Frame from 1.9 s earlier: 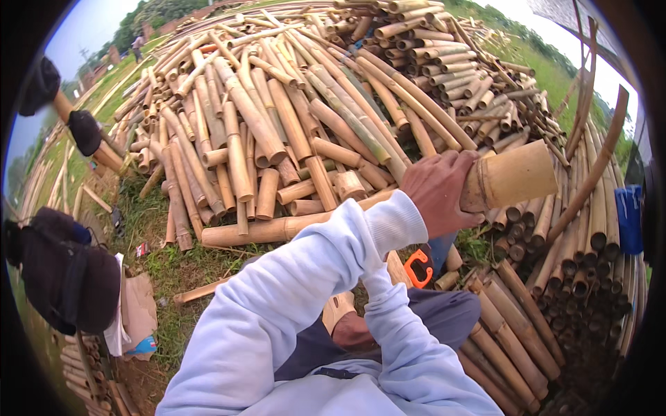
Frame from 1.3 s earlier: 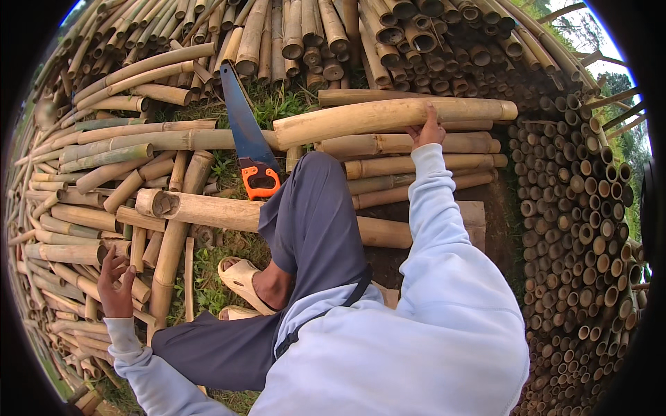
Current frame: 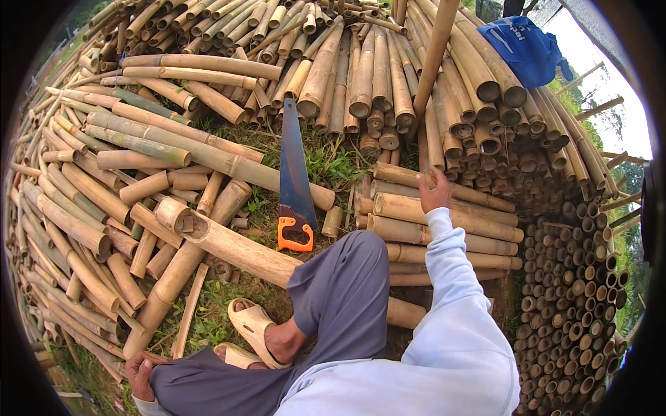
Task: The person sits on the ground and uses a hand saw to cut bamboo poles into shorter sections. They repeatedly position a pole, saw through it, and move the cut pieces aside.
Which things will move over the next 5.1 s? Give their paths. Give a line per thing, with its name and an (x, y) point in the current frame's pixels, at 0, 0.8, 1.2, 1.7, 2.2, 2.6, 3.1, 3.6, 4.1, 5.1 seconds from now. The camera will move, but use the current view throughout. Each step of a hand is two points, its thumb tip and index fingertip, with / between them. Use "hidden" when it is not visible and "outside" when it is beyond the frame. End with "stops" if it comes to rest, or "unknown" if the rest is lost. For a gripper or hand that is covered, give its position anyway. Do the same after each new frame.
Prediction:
long thick bamboo pole: (433, 133) (396, 79) (375, 67) (389, 75) (372, 93) (318, 153) (290, 162) (263, 178) (146, 106) (161, 334)
thin split bamboo strip: (190, 310) (190, 310) (190, 310) (190, 310) (190, 310) (190, 310) (190, 310) (190, 310) (186, 333) (180, 371)
left hand: (144, 357)/(157, 364) (155, 369)/(156, 375) (136, 352)/(137, 356) (146, 373)/(145, 376) (119, 295)/(119, 297) (247, 201)/(237, 204) (245, 265)/(222, 237) (190, 320)/(168, 284) (203, 272)/(168, 237) (162, 348)/(163, 341)
right hand: (417, 176)/(431, 166) (394, 120)/(416, 116) (356, 102)/(386, 94) (383, 117)/(404, 117) (365, 127)/(355, 136) (281, 217)/(265, 211) (229, 289)/(230, 271) (273, 143)/(276, 152) (109, 46)/(134, 32) (189, 300)/(158, 291)

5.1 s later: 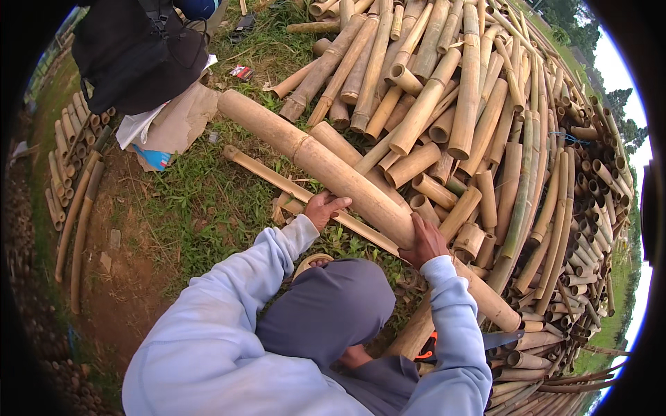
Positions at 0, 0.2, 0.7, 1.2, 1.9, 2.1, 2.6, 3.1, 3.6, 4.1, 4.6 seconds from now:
long thick bamboo pole: (359, 192) (374, 208) (398, 208) (394, 203) (386, 204) (391, 207) (398, 215) (412, 225) (423, 234) (430, 237) (422, 230)
thin split bamboo strip: (307, 197) (316, 201) (322, 204) (319, 212) (334, 156) (343, 157) (346, 165) (351, 168) (364, 177) (368, 179) (351, 175)
hand saw with orange handle: (491, 340) (491, 340) (491, 340) (491, 340) (491, 340) (491, 340) (491, 340) (473, 341) (467, 340) (469, 340) (482, 357)
left hand: (352, 198)/(350, 191) (340, 208)/(338, 199) (342, 232)/(352, 214) (339, 230)/(349, 222) (353, 180)/(358, 162) (367, 190)/(364, 165) (387, 215)/(404, 180) (395, 226)/(417, 202) (407, 233)/(423, 211) (414, 238)/(430, 215) (417, 240)/(428, 219)
right hand: (405, 251)/(416, 214) (407, 248)/(416, 216) (414, 238)/(427, 212) (405, 278)/(417, 254) (419, 229)/(423, 206) (424, 225)/(431, 206) (419, 227)/(425, 209) (421, 350)/(438, 347) (418, 339)/(429, 337) (412, 333)/(418, 334) (460, 368)/(463, 368)

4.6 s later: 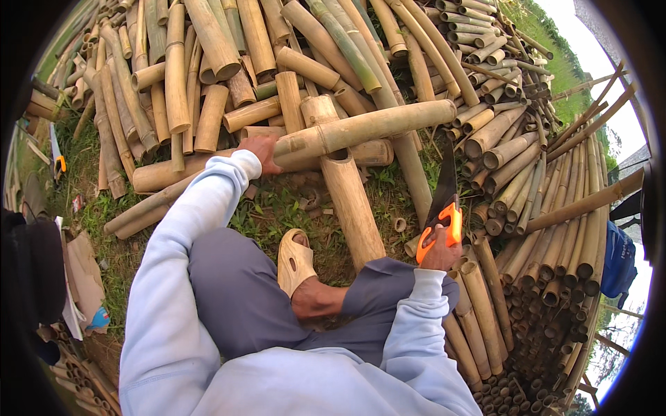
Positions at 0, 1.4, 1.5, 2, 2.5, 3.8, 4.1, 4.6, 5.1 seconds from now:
hand saw with orange handle: (443, 203) (310, 185) (324, 220) (328, 227) (322, 219) (298, 152) (330, 231) (332, 232) (328, 221)
right hand: (437, 228)/(440, 225) (327, 254)/(332, 253) (339, 287)/(343, 283) (346, 302)/(347, 297) (343, 292)/(344, 288) (325, 221)/(330, 226) (351, 307)/(349, 296) (349, 308)/(350, 296) (350, 301)/(350, 291)

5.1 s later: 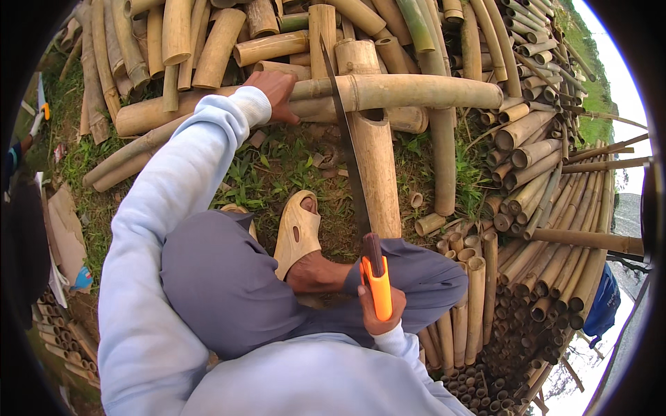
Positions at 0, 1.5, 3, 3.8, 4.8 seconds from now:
hand saw with orange handle: (359, 200) (361, 207) (356, 197) (351, 126) (348, 103)
right hand: (362, 288)/(363, 277) (366, 290)/(366, 281) (357, 280)/(359, 270) (349, 200)/(354, 208) (343, 179)/(347, 186)

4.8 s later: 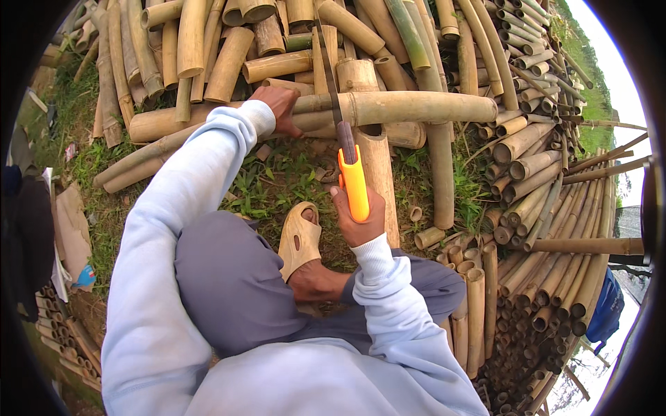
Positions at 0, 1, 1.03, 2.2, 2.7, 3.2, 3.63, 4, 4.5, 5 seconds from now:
long thick bamboo pole: (306, 118) (310, 119) (305, 119) (291, 122) (293, 121) (291, 122) (289, 121) (295, 118) stops
thin split bamboo strip: (194, 131) (191, 135) (186, 137) (198, 133) (205, 128) (205, 128) (204, 128) (206, 125) stops
hand saw with orange handle: (339, 116) (340, 114) (333, 112) (348, 190) (352, 201) (353, 204) (353, 217) (347, 162) (343, 144) (343, 143)
left hand: (295, 135)/(287, 102) (300, 133)/(297, 92) (296, 122)/(294, 91) (274, 141)/(275, 104) (276, 133)/(278, 96) stops
right hand: (336, 188)/(340, 195) (339, 187)/(343, 184) (338, 187)/(343, 184) (353, 268)/(356, 256) (356, 273)/(358, 268) (359, 282)/(363, 267) (356, 290)/(358, 275) (348, 241)/(351, 245) (343, 221)/(348, 227) (343, 218)/(346, 219)

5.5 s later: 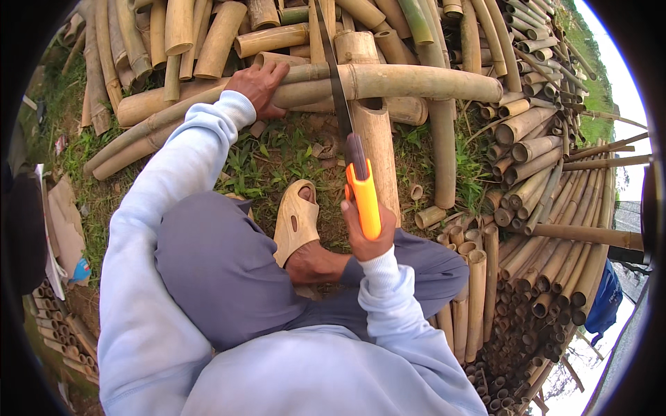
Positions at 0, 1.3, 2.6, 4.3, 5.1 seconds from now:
hand saw with orange handle: (347, 125) (351, 106) (353, 191) (347, 108) (351, 168)
right hand: (344, 206)/(348, 210) (349, 184)/(353, 186) (359, 274)/(360, 255) (340, 183)/(346, 191) (353, 243)/(354, 239)

